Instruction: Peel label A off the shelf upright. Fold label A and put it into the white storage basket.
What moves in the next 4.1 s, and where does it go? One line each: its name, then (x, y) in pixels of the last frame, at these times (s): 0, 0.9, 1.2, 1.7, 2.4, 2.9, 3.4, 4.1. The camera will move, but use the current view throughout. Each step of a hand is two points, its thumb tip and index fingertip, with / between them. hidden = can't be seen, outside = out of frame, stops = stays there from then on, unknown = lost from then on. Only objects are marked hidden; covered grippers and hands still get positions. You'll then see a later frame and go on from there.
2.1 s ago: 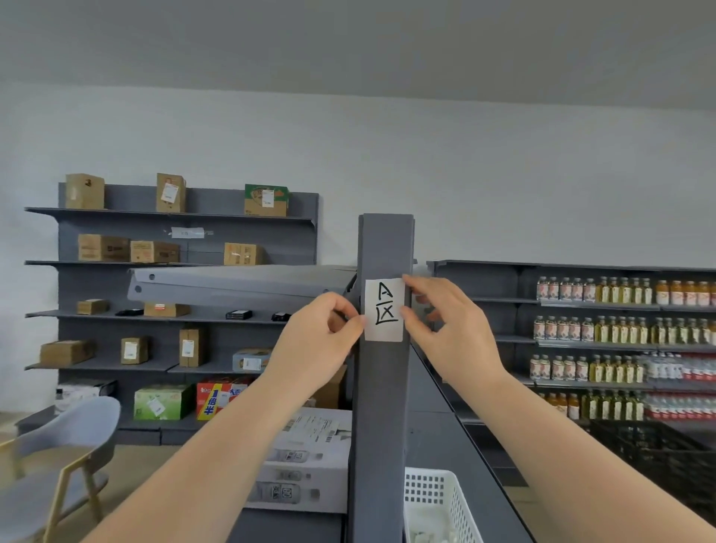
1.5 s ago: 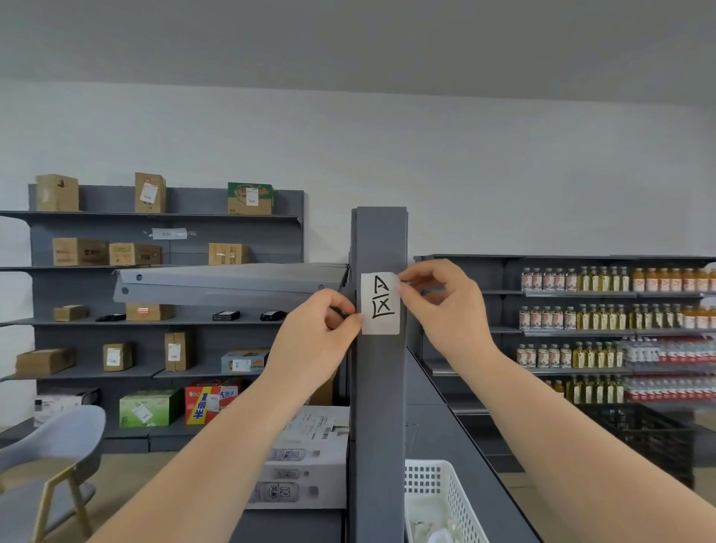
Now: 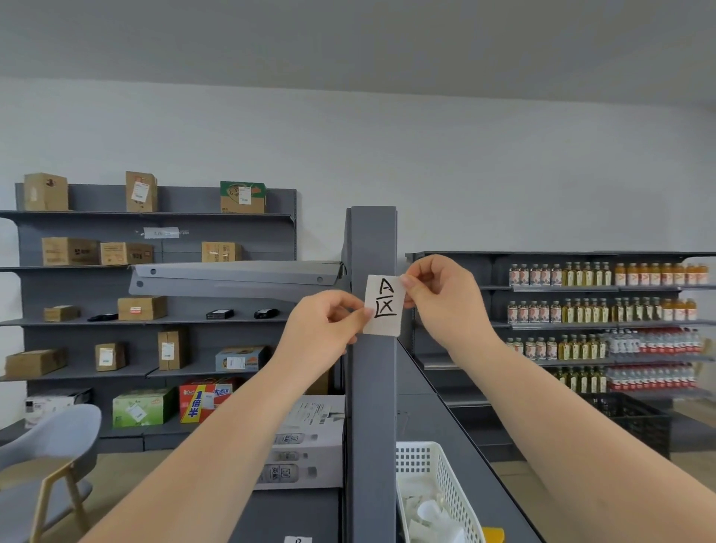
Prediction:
white label marked A: (385, 306) (456, 406) (471, 433) (479, 473) (476, 471) (482, 472) (475, 480) (448, 496)
left hand: (372, 305)/(370, 310) (451, 388)/(450, 401) (453, 434)/(462, 424) (463, 471)/(476, 463) (470, 476)/(464, 451) (477, 466)/(483, 466) (477, 488)/(468, 469) (381, 503)/(385, 477)
right hand: (406, 276)/(406, 280) (478, 417)/(477, 416) (495, 442)/(496, 437) (496, 473)/(484, 469) (484, 472)/(483, 452) (494, 472)/(491, 472) (478, 488)/(483, 482) (448, 497)/(457, 497)

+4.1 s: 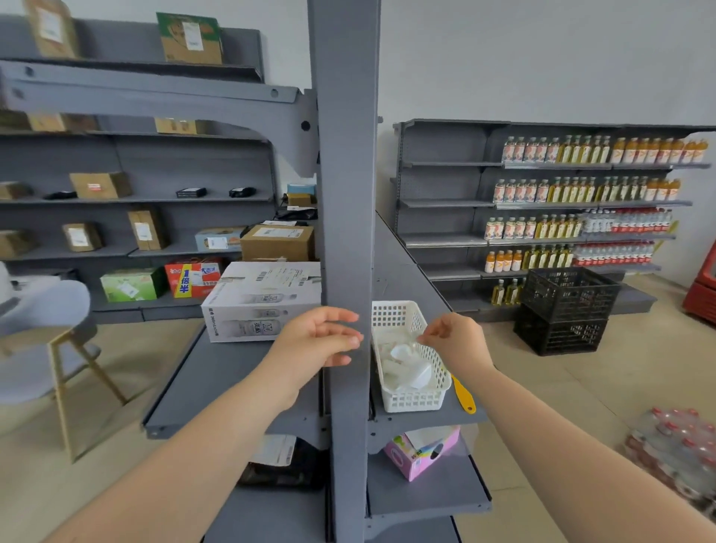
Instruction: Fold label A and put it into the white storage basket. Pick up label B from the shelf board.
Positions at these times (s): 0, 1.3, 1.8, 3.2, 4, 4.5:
white label marked B: (277, 386) (277, 386) (277, 386) (273, 401) (277, 324) (286, 323)
left hand: (354, 342)/(358, 321) (228, 397)/(224, 381) (244, 425)/(243, 409) (257, 416)/(266, 416) (260, 349)/(276, 348) (284, 342)/(301, 338)
right hand: (419, 339)/(428, 339) (295, 413)/(285, 403) (287, 419)/(283, 406) (297, 430)/(284, 421) (308, 341)/(292, 328) (301, 334)/(304, 316)

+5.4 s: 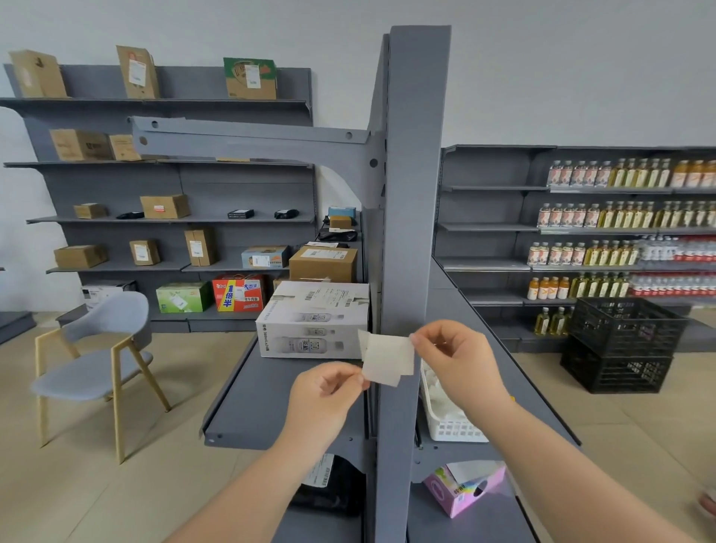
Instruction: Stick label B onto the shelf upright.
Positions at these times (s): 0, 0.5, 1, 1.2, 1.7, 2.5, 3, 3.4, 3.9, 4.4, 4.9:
white label marked B: (388, 355) (442, 344) (544, 347) (560, 352) (518, 362) (472, 327) (439, 305) (431, 203) (413, 163) stops
translucent label backing paper: (380, 376) (353, 379) (474, 399) (479, 397) (470, 386) hidden hidden hidden hidden hidden hidden
left hand: (357, 380)/(369, 381) (337, 399)/(349, 399) (471, 395)/(481, 400) (471, 380)/(480, 389) (454, 373)/(460, 357) (459, 332)/(469, 334) (427, 307)/(438, 308) (411, 198)/(422, 209) (399, 157)/(396, 180) (399, 152)/(391, 175) (401, 153)/(391, 175)
right hand: (414, 335)/(413, 344) (473, 337)/(470, 342) (583, 343)/(577, 347) (596, 348)/(592, 351) (546, 357)/(543, 361) (508, 323)/(498, 311) (453, 275)/(452, 279) (446, 165)/(449, 169) (433, 129)/(436, 139) (439, 126)/(447, 142) (436, 128)/(442, 136)

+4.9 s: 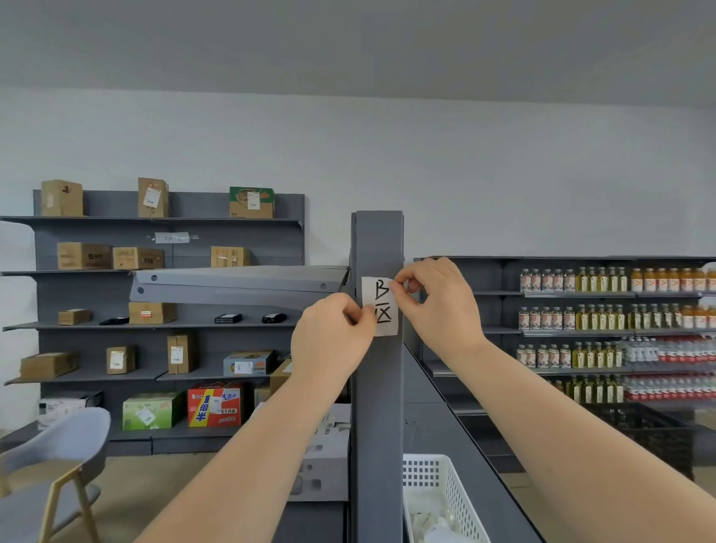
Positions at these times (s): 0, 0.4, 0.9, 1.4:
left hand: (368, 301)/(360, 320) (380, 267)/(346, 243) (380, 313)/(349, 262) (385, 327)/(349, 269)
right hand: (396, 282)/(402, 289) (384, 270)/(404, 263) (388, 310)/(403, 295) (384, 328)/(402, 308)

